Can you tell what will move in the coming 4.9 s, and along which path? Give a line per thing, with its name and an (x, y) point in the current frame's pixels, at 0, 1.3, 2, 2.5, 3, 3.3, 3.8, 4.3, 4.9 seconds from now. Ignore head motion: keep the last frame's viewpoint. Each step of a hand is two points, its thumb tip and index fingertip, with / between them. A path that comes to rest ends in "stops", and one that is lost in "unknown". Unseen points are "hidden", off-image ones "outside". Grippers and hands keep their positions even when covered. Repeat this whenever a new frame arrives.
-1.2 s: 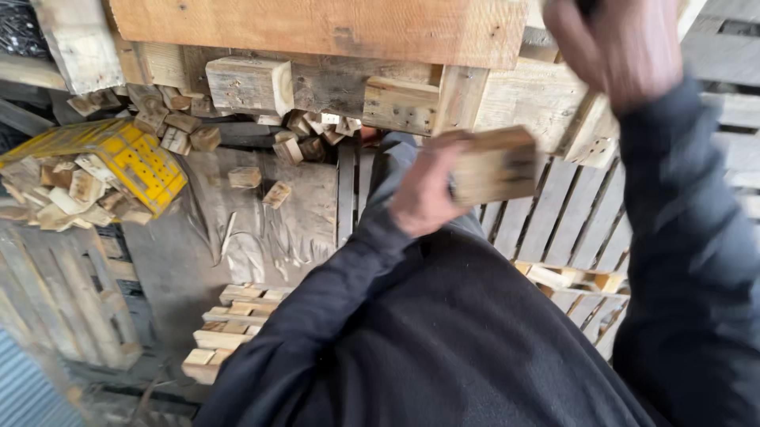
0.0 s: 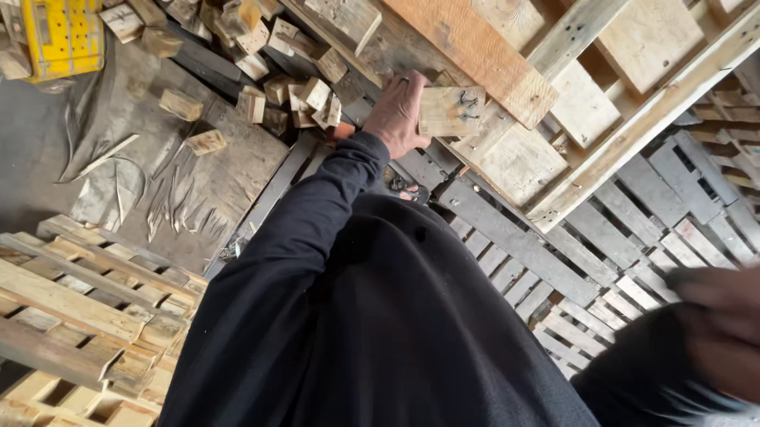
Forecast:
wooden block with bent nails: (451, 110) (452, 109) (453, 107) (450, 108) (439, 117) (467, 147) (500, 209) (497, 208) (527, 213)
claw hammer with black handle: hidden (495, 157) (701, 308) (603, 220) (606, 123) (632, 167) hidden hidden hidden
long orange-brown wooden plank: (457, 40) (457, 40) (457, 40) (457, 40) (457, 40) (457, 40) (457, 40) (439, 43) (527, 159)
left hand: (430, 141)/(425, 80) (428, 135)/(422, 73) (426, 137)/(421, 74) (423, 135)/(419, 73) (420, 149)/(425, 78) (440, 172)/(459, 115) (441, 177)/(480, 109) (381, 69)/(437, 39) (401, 172)/(466, 141)
right hand: outside/(729, 309) (514, 212)/(507, 202) (647, 308)/(630, 246) (565, 226)/(550, 206) (584, 149)/(597, 158) (543, 186)/(594, 147) (507, 234)/(526, 201) (497, 228)/(525, 197) (511, 246)/(513, 235)

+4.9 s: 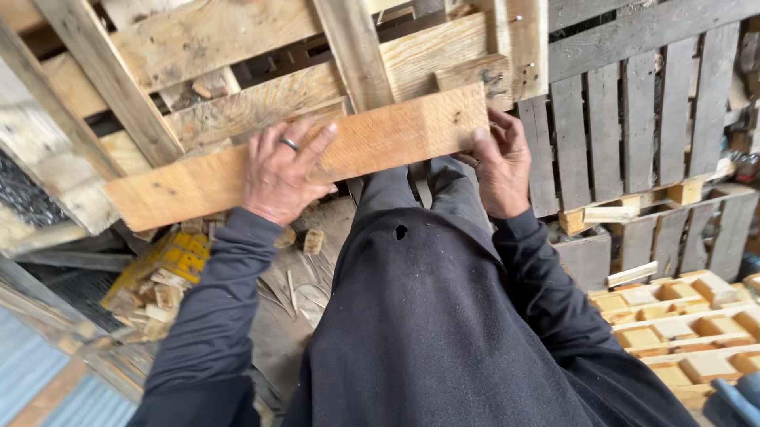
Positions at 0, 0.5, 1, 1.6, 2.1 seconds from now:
long orange-brown wooden plank: (303, 155) (371, 119) (386, 122) (401, 116) (399, 114)
left hand: (330, 191)/(329, 122) (362, 176)/(339, 100) (439, 135)/(434, 54) (441, 134)/(443, 58) (445, 136)/(442, 60)
right hand: (487, 133)/(491, 108) (465, 129)/(503, 80) (466, 119)/(472, 53) (458, 125)/(466, 58) (460, 123)/(465, 60)

